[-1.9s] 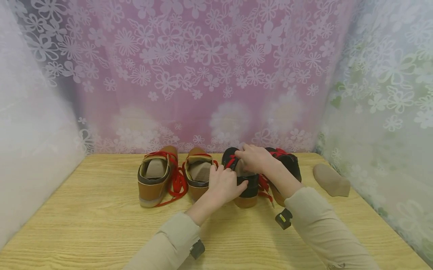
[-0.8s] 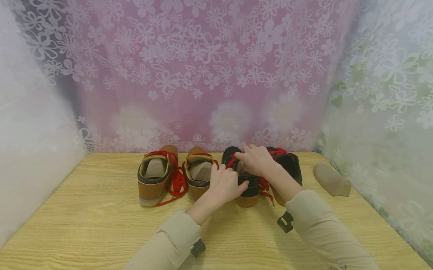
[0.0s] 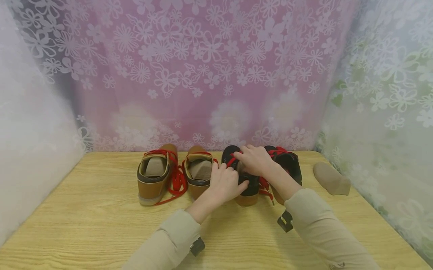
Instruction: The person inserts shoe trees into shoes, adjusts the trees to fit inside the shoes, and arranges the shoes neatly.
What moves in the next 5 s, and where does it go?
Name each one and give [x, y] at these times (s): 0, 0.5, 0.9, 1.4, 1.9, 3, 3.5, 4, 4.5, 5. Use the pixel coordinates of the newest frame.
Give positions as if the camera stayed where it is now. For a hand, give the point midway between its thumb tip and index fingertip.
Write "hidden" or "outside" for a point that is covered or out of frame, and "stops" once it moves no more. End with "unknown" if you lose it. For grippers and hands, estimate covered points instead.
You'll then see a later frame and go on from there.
left hand: [245, 183] [244, 183] [245, 184] [244, 185] [244, 184] [244, 185] [244, 184] [245, 182] [256, 179] [271, 184]
right hand: [243, 163] [242, 164] [243, 164] [245, 165] [247, 164] [246, 165] [246, 165] [248, 165] [262, 164] [287, 161]

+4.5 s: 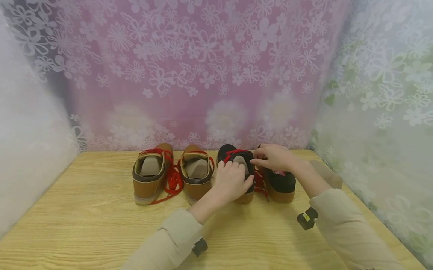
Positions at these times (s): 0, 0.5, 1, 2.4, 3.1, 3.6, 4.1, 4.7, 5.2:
beige shoe tree: [327, 175] [327, 175] [327, 175] [323, 175] [321, 174] [321, 174] [322, 172] [318, 167] [318, 162]
left hand: [251, 177] [266, 182] [280, 183] [286, 184] stops
right hand: [257, 163] [281, 159] [304, 154] [326, 172] [325, 180] [325, 179] [331, 177] [328, 172] [328, 161]

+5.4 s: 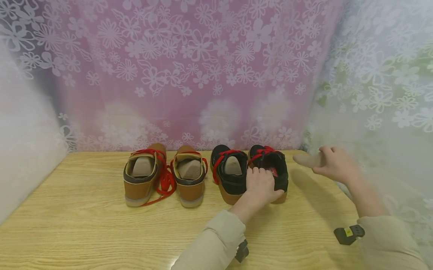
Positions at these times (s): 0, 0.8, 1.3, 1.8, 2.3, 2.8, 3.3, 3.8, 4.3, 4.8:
beige shoe tree: [309, 160] [305, 153] [298, 156] [292, 160] [285, 162] [281, 161] [278, 161] [276, 161] stops
right hand: [320, 159] [316, 152] [311, 155] [302, 158] [294, 159] [290, 157] [285, 157] [283, 157] stops

